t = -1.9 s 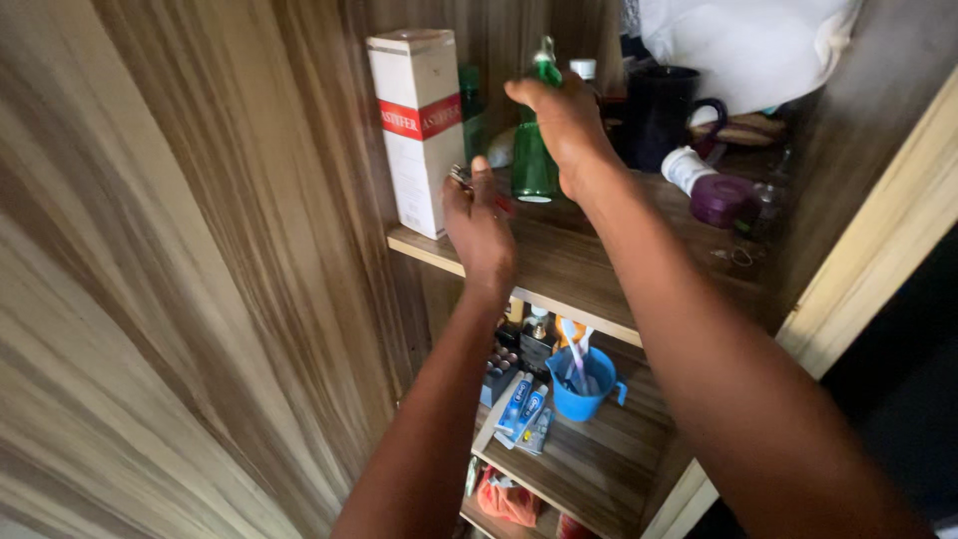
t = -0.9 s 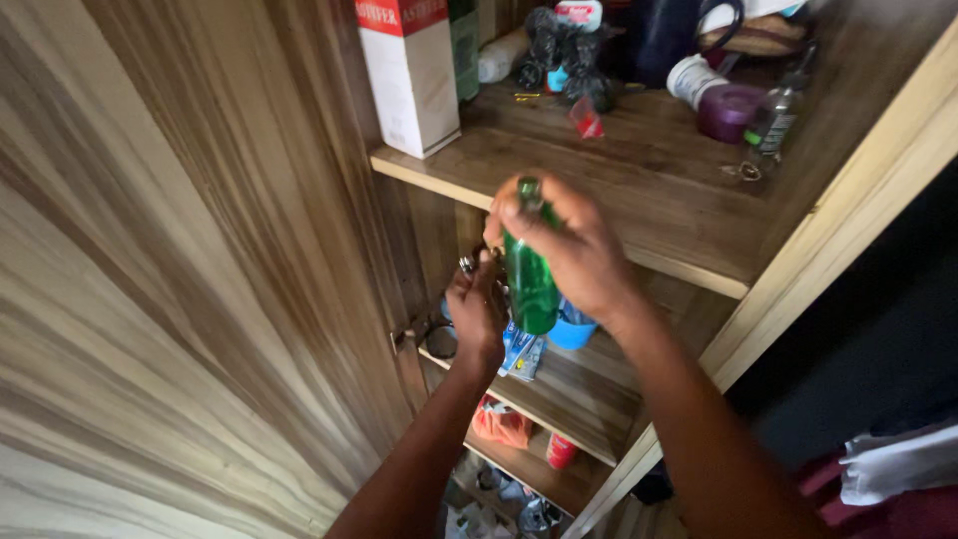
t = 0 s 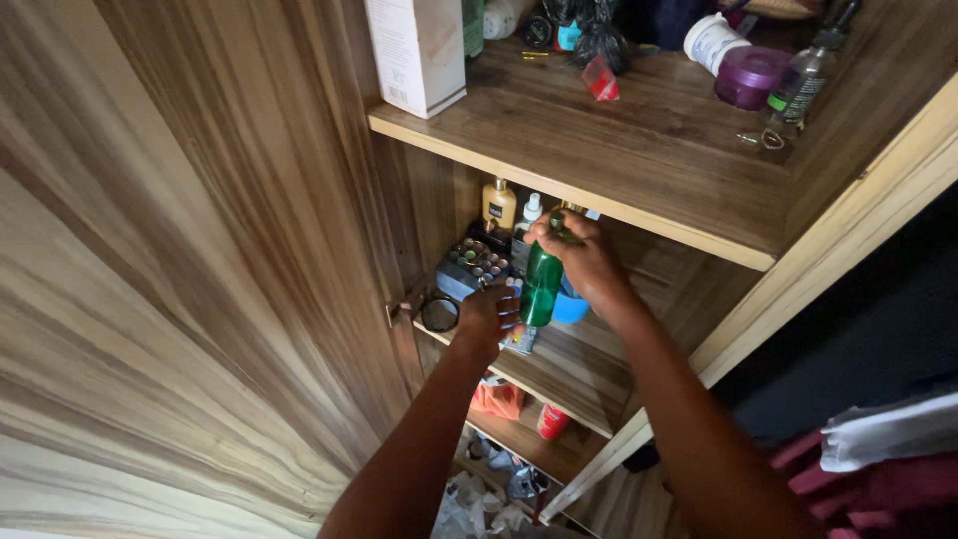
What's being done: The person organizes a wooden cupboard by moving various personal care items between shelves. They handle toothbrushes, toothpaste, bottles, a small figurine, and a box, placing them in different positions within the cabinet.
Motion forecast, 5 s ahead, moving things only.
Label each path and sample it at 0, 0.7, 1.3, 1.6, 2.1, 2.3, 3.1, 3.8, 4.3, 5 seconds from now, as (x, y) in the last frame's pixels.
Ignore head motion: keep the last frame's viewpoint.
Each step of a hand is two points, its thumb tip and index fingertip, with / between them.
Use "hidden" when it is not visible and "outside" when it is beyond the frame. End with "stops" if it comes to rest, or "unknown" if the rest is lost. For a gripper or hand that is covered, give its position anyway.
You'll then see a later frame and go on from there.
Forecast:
green spray bottle: (543, 275) (595, 319) (596, 318) (595, 317) (602, 316) (604, 315) (617, 313) stops
red lighter: hidden (513, 286) (525, 283) (523, 280) (514, 276) (509, 260) (460, 190) (498, 33) (504, 15) (501, 24)
crumpled black plastic bag: (591, 30) (591, 30) (591, 30) (591, 30) (591, 30) (591, 30) (591, 30) (591, 30) (591, 30) outside
left hand: (505, 287)/(515, 290) (528, 294)/(534, 298) (544, 292)/(543, 293) (536, 286)/(539, 287) (533, 280)/(541, 277) (537, 270)/(547, 263) (485, 164)/(485, 170) (522, 7)/(525, 20) outside (529, 17)/(522, 17)
right hand: (536, 230)/(533, 229) (596, 272)/(604, 273) (599, 285)/(614, 287) (597, 283)/(615, 284) (608, 261)/(611, 246) (580, 244)/(574, 228) (527, 191)/(514, 183) (575, 66)/(569, 49) outside (596, 25)/outside

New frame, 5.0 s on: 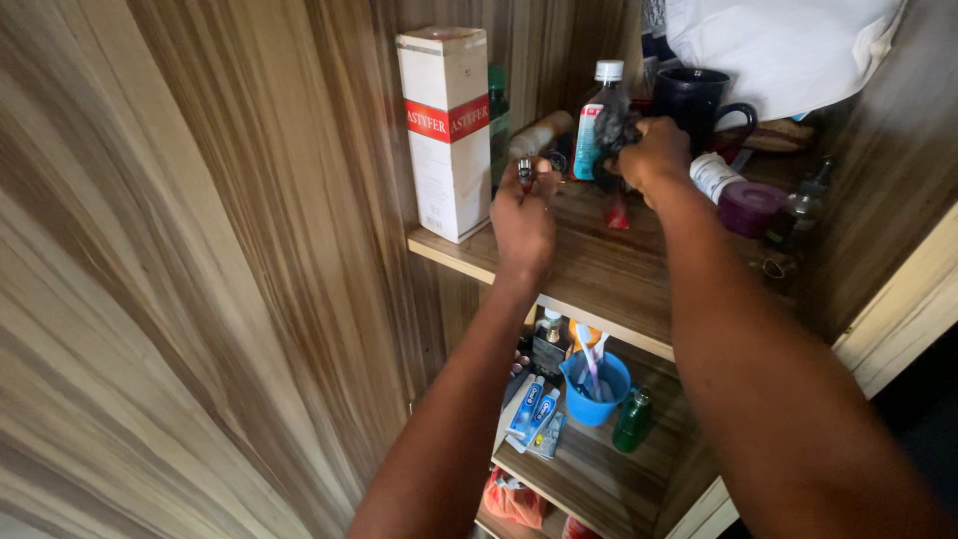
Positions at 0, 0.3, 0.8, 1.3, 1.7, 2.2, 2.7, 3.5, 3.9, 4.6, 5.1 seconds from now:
red lighter: (525, 174) (524, 179) (516, 184) (514, 185) (514, 185) (512, 184) (510, 187) (506, 190) (483, 290) (443, 379) (456, 396)
crumpled black plastic bag: (614, 142) (627, 120) (542, 148) (536, 152) (534, 153) (534, 152) (532, 159) (524, 155) (482, 219) (445, 339) (462, 361)
brown medicine bottle with blue label: (599, 126) (599, 126) (599, 126) (599, 126) (593, 126) (588, 129) (599, 106) (589, 161) (579, 225) (500, 361) (534, 379)
left hand: (548, 170)/(543, 167) (544, 172)/(545, 174) (545, 180)/(528, 165) (542, 184)/(528, 172) (542, 186)/(528, 176) (541, 188)/(524, 171) (541, 187)/(525, 175) (534, 194)/(518, 165) (492, 258)/(469, 223) (453, 366)/(438, 343) (463, 382)/(455, 361)
right hand: (607, 167)/(625, 138) (600, 134)/(613, 129) (593, 156)/(591, 142) (593, 156)/(633, 93) (590, 153)/(630, 96) (585, 147)/(609, 111) (600, 105)/(620, 98) (598, 131)/(668, 32) (573, 201)/(633, 91) (498, 350)/(487, 295) (537, 379)/(538, 335)

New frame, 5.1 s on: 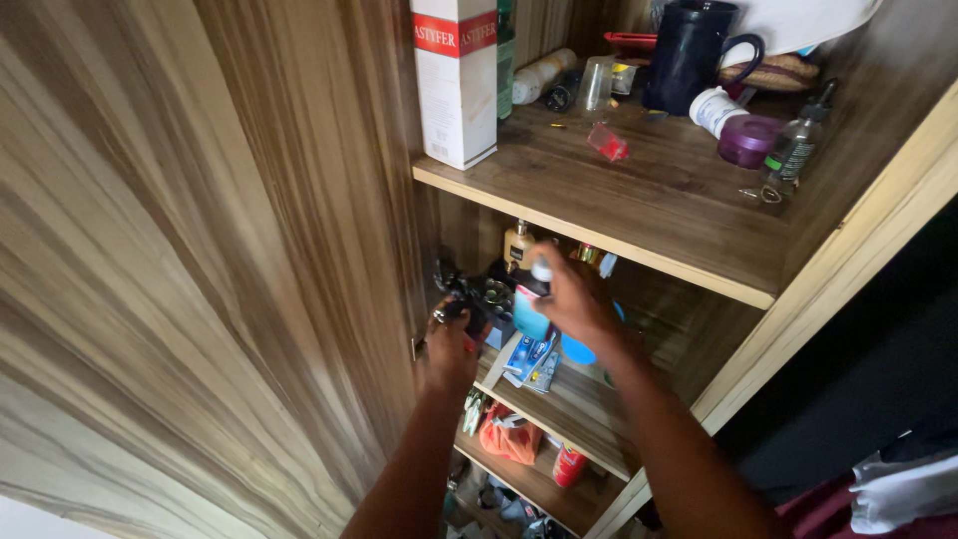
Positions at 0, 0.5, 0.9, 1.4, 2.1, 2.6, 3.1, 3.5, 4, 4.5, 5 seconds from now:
red lighter: (455, 329) (487, 330) (500, 337) (498, 342) (486, 329) (489, 331) (491, 333) (487, 334) (491, 333) (502, 338) (479, 329)
crumpled black plastic bag: (461, 296) (498, 296) (503, 305) (500, 309) (499, 313) (504, 315) (505, 314) (503, 316) (510, 315) (534, 313) (581, 297)
brown medicine bottle with blue label: (533, 304) (584, 340) (589, 360) (581, 366) (577, 367) (576, 373) (576, 374) (569, 367) (573, 373) stops
left hand: (463, 316)/(454, 297) (500, 314)/(499, 297) (510, 324)/(500, 305) (511, 328)/(500, 310) (510, 331)/(501, 315) (510, 332)/(502, 316) (511, 332)/(503, 315) (510, 333)/(503, 316) (513, 331)/(506, 310) (516, 318)/(510, 289) (487, 304)/(477, 279)
right hand: (536, 307)/(537, 265) (585, 343)/(592, 290) (591, 360)/(590, 321) (591, 335)/(583, 324) (572, 353)/(585, 330) (571, 357)/(582, 341) (580, 357)/(571, 346) (578, 335)/(575, 327) (574, 302)/(571, 280) (525, 324)/(519, 303) (580, 300)/(570, 291)

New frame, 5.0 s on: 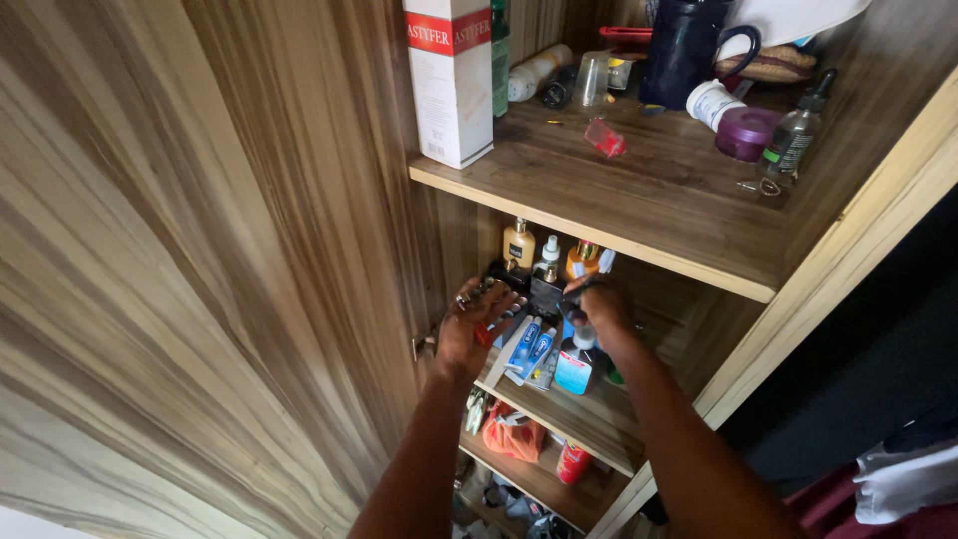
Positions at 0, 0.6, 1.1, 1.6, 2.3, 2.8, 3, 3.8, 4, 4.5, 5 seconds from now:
red lighter: (479, 326) (477, 333) (481, 329) (505, 301) (506, 294) (499, 284) (469, 265) (516, 129) (510, 120) (533, 66) (524, 73)
crumpled black plastic bag: (581, 292) (504, 348) stops
left hand: (486, 301)/(476, 277) (472, 301)/(476, 292) (473, 298)/(486, 291) (459, 283)/(499, 271) (488, 283)/(494, 270) (511, 291)/(505, 268) (469, 257)/(467, 246) (537, 153)/(522, 100) (533, 139)/(515, 94) (540, 84)/(514, 46) (529, 96)/(511, 56)
right hand: (580, 295)/(570, 286) (561, 289)/(557, 265) (527, 312)/(517, 291) (512, 326)/(508, 304) (519, 313)/(505, 300) (520, 305)/(512, 295) (514, 287)/(510, 279) (575, 165)/(562, 150) (578, 171)/(564, 155) (580, 23)/(567, 21) (544, 111)/(532, 90)

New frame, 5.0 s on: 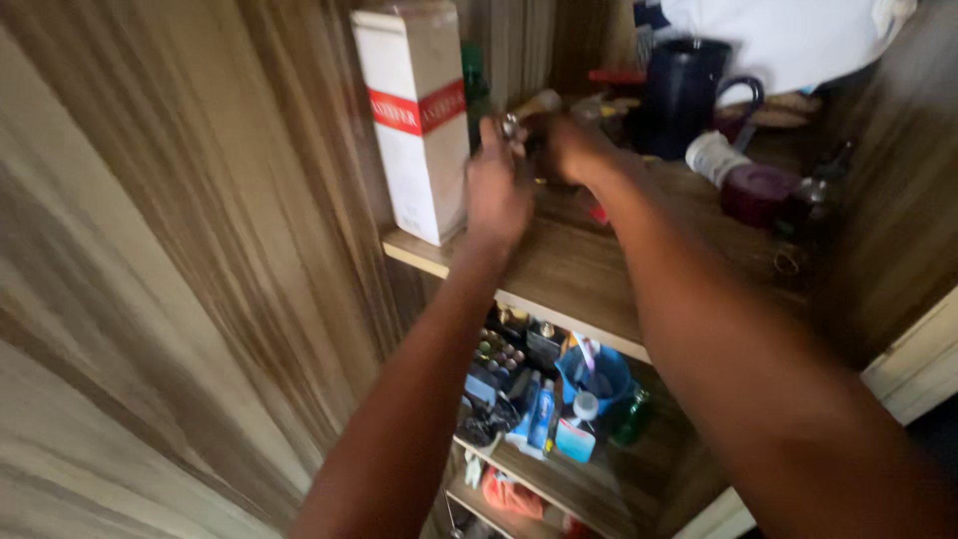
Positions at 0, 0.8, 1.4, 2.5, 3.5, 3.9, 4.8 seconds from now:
red lighter: (512, 132) (504, 135) (518, 150) (512, 149) (494, 143) stops
roll-on deodorant with blue cap: (547, 143) (544, 145) (535, 128) (557, 136) (521, 130) (519, 134) (527, 146)
clear plastic cap: (585, 133) (585, 133) (585, 133) (585, 133) (585, 133) (585, 133) (617, 89)
left hand: (518, 156)/(497, 114) (513, 154)/(503, 126) (551, 136)/(513, 115) (537, 156)/(516, 124) (538, 142)/(515, 127) (540, 146)/(510, 130) (547, 153)/(528, 131)
right hand: (537, 162)/(525, 139) (572, 125)/(569, 126) (568, 114)/(548, 115) (565, 98)/(564, 108) (625, 95)/(614, 74) (606, 104)/(597, 91) (633, 53)/(625, 64)

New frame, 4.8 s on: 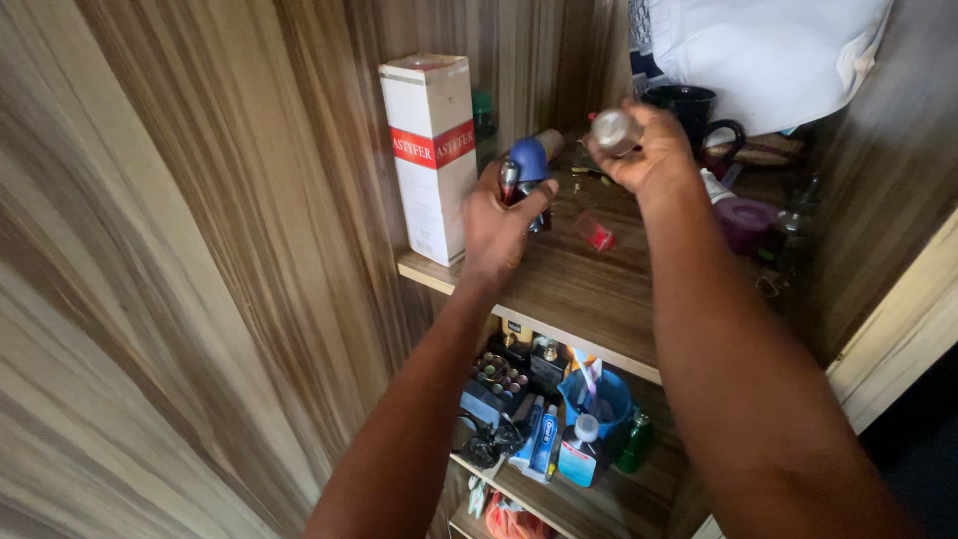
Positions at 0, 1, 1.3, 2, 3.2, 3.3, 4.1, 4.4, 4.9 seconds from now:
red lighter: (507, 181) (542, 196) (547, 197) (520, 187) (514, 188) (508, 186) (488, 246) (471, 287) (448, 354)
roll-on deodorant with blue cap: (531, 180) (563, 205) (567, 208) (546, 197) (534, 184) (527, 180) (518, 237) (500, 277) (473, 333)
clear plastic cap: (614, 132) (552, 157) (568, 154) (569, 158) (579, 123) (574, 134) (598, 224) (577, 269) (508, 318)
left hand: (550, 186)/(533, 167) (579, 218)/(555, 180) (586, 215)/(557, 161) (560, 202)/(546, 163) (552, 185)/(526, 161) (544, 182)/(521, 166) (531, 228)/(518, 209) (500, 278)/(500, 243) (486, 344)/(472, 292)
right hand: (628, 101)/(621, 110) (540, 147)/(540, 152) (550, 137)/(554, 144) (563, 131)/(553, 136) (586, 82)/(586, 74) (575, 96)/(589, 85) (583, 252)/(587, 182) (567, 277)/(586, 211) (518, 330)/(525, 252)

